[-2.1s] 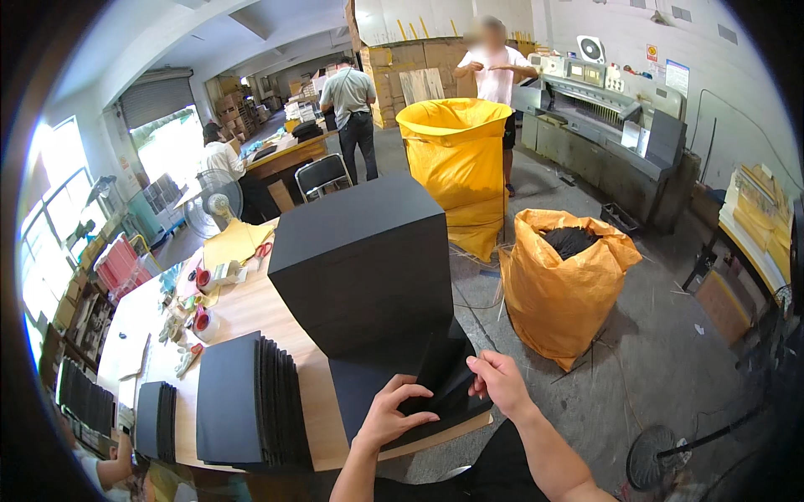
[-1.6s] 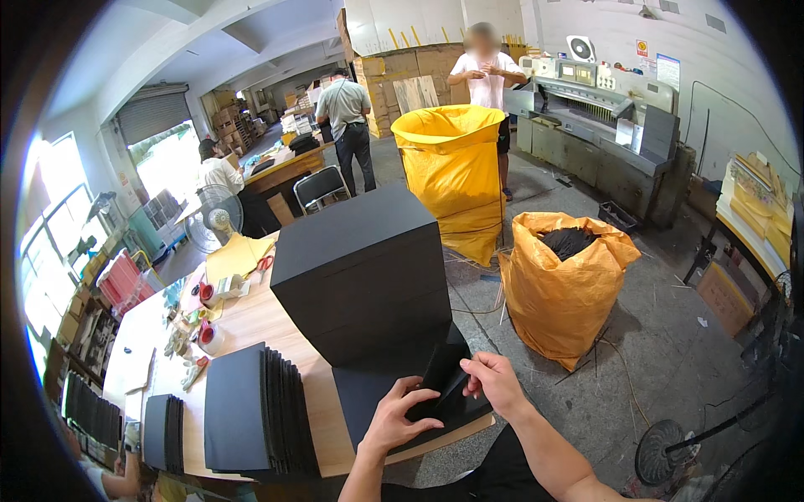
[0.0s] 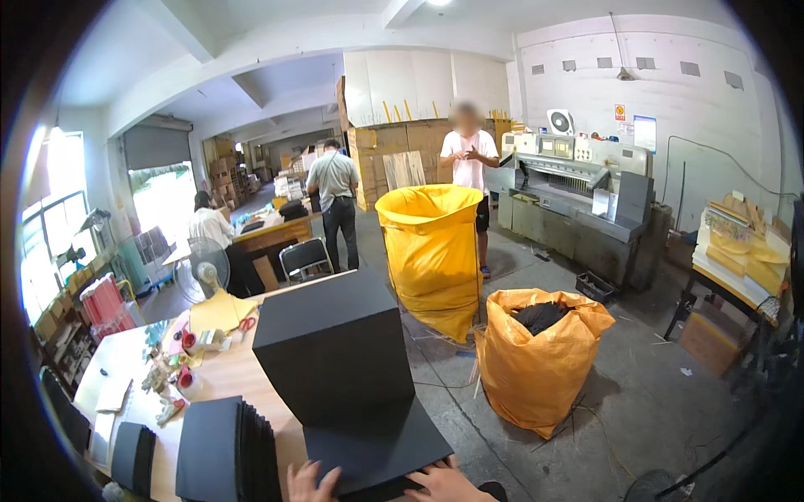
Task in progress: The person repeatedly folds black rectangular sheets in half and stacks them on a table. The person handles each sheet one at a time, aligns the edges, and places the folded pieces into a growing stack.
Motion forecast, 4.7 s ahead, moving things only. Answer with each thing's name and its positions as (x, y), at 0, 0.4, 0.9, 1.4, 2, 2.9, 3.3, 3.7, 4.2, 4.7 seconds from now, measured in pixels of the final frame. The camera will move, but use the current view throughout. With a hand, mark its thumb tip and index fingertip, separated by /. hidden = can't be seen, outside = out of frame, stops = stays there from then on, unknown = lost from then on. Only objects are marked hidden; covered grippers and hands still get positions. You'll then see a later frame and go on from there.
bunch of black sheets: (374, 449) (388, 461) (319, 479) (208, 441) stops
left hand: (350, 489)/(357, 475) outside outside (205, 478)/(209, 475) (274, 477)/(283, 488) (401, 477)/(394, 458) (397, 473)/(391, 452) (403, 479)/(397, 457) (399, 473)/(399, 457) (397, 472)/(400, 456)
right hand: (409, 493)/(405, 474) (414, 491)/(411, 474) (415, 490)/(410, 473) (415, 488)/(409, 469) (457, 457)/(465, 460) (424, 428)/(437, 444) stops

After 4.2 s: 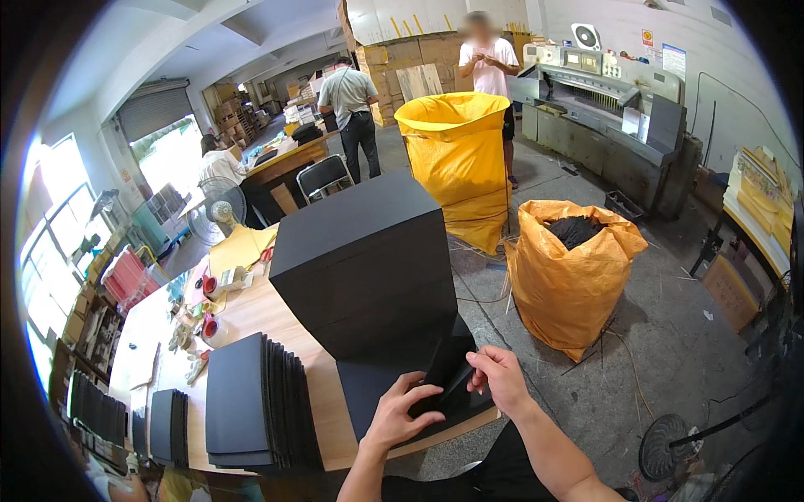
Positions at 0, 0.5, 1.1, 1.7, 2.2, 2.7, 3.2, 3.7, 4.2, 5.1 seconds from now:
bunch of black sheets: (404, 375) (405, 374) (411, 374) (425, 380) (423, 402) (217, 408) (233, 401) stops
left hand: (440, 408)/(440, 388) (439, 406)/(442, 387) (445, 415)/(447, 390) (386, 463)/(384, 453) (384, 457)/(385, 445) (235, 457)/(238, 450) (234, 456)/(254, 467) (441, 404)/(437, 397) (430, 398)/(429, 393) (438, 409)/(431, 382)
right hand: (469, 354)/(479, 373) (469, 356)/(478, 373) (456, 432)/(458, 414) (450, 427)/(448, 409) (463, 423)/(457, 407) (457, 422)/(451, 403) (464, 424)/(460, 401) (502, 387)/(516, 392) (466, 366)/(485, 378) (475, 351)/(484, 374)

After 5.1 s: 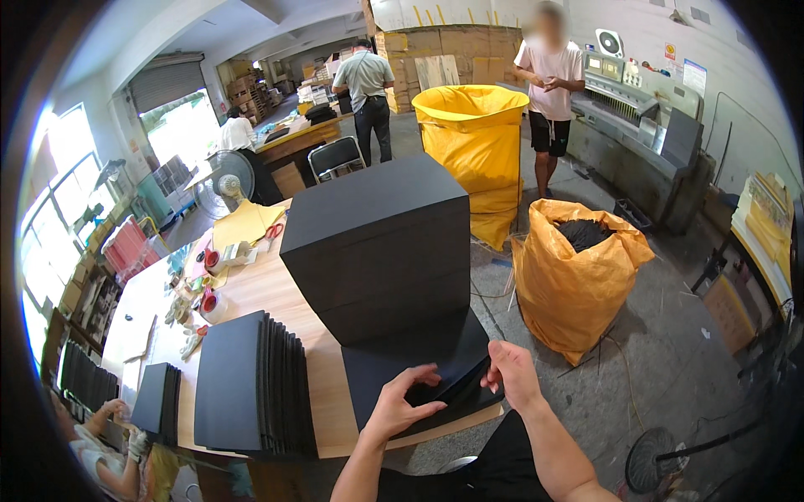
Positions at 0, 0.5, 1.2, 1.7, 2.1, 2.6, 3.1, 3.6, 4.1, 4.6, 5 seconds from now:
bunch of black sheets: (415, 370) (411, 370) (411, 369) (411, 370) (413, 371) (413, 373) (422, 377) (436, 393) (199, 371) (224, 374) (227, 376)
left hand: (444, 402)/(438, 374) (450, 410)/(445, 381) (451, 408)/(448, 379) (444, 402)/(450, 379) (444, 405)/(441, 375) (445, 407)/(444, 377) (357, 439)/(360, 428) (392, 442)/(401, 436) (215, 435)/(216, 424) (216, 422)/(233, 425) (370, 418)/(375, 420)
right hand: (486, 345)/(493, 369) (481, 347)/(490, 368) (481, 349)/(489, 369) (481, 350)/(488, 370) (490, 357)/(495, 377) (463, 410)/(469, 399) (453, 425)/(453, 405) (461, 418)/(459, 400) (455, 418)/(451, 395) (460, 417)/(458, 395) (503, 381)/(511, 383)

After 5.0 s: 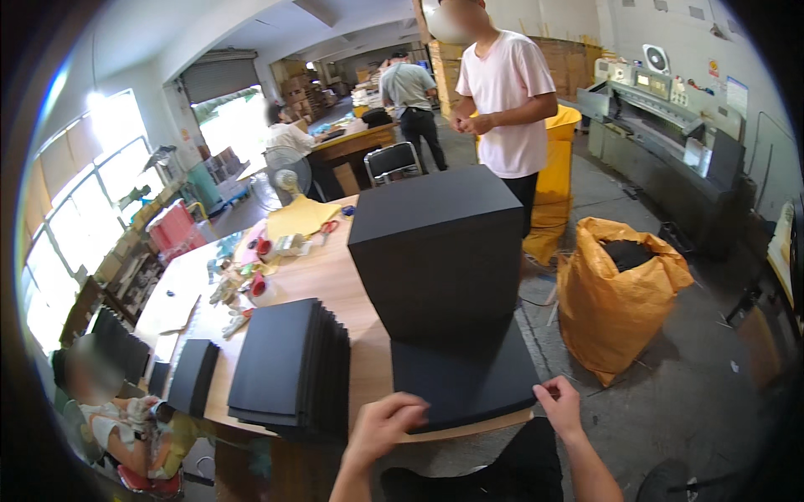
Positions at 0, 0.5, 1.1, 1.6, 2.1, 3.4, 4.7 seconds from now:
bunch of black sheets: (462, 374) (461, 370) (457, 363) (458, 363) (458, 363) (465, 369) (291, 368)
left hand: (410, 406)/(415, 409) (475, 392)/(476, 388) (480, 409)/(478, 386) (483, 409)/(484, 380) (474, 390)/(481, 376) (479, 416)/(499, 395) (284, 437)/(278, 419)
right hand: (537, 389)/(544, 391) (518, 364)/(534, 379) (521, 353)/(528, 373) (521, 353)/(527, 374) (519, 357)/(525, 376) (485, 429)/(485, 405) (489, 419)/(491, 398)

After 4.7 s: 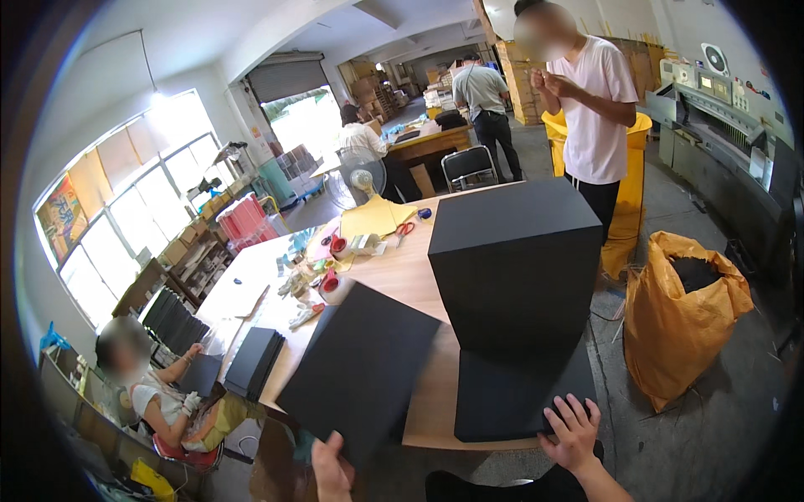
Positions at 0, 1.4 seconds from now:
bunch of black sheets: (359, 368) (340, 356)
left hand: (340, 432)/(337, 414) (524, 428)/(526, 409)
right hand: (543, 435)/(549, 414) (592, 407)/(595, 399)

